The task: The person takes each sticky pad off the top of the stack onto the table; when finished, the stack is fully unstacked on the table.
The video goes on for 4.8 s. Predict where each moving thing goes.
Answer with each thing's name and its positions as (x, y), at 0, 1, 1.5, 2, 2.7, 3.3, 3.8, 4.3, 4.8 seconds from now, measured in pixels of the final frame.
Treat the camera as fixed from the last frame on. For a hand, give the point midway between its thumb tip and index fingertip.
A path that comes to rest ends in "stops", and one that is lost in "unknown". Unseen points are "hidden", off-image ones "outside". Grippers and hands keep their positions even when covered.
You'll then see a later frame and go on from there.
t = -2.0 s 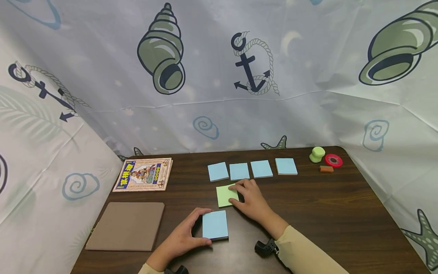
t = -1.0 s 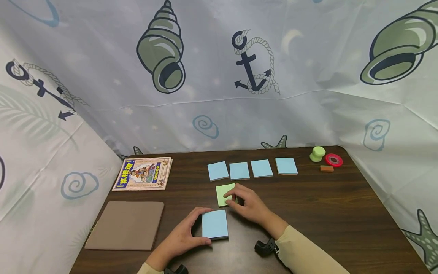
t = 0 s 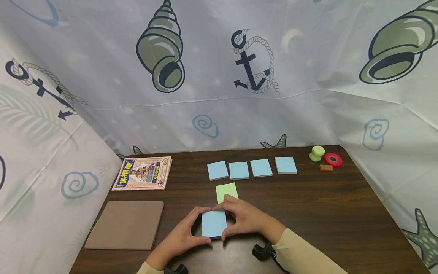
blue sticky pad: (214, 224) (219, 221) (231, 213) (253, 197) (253, 190) stops
right hand: (211, 223) (216, 218) (232, 207) (251, 188) (249, 187) (246, 189) (246, 188) (249, 185) (228, 205)

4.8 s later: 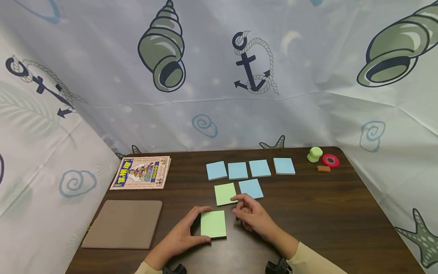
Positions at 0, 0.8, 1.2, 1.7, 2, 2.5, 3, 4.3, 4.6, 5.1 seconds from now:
green sticky pad: (214, 225) (214, 226) (219, 225) (224, 224) (232, 221) (264, 195) (278, 186) stops
right hand: (226, 205) (214, 222) (219, 221) (222, 218) (228, 212) (254, 184) (272, 174) (273, 174) (269, 174) (242, 194)

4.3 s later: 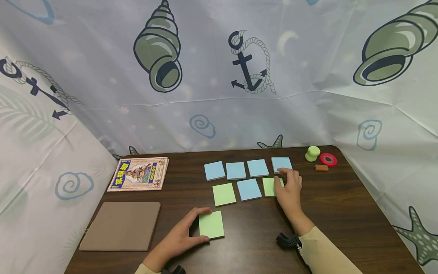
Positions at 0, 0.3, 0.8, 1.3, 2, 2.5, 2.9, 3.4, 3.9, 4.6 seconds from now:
green sticky pad: (211, 225) (211, 225) (211, 225) (211, 225) (212, 226) (214, 227) (218, 224) (240, 209) (278, 188) (297, 186)
right hand: (271, 174) (267, 173) (240, 193) (215, 220) (213, 222) (215, 223) (222, 216) (242, 202) (278, 179) (294, 174)

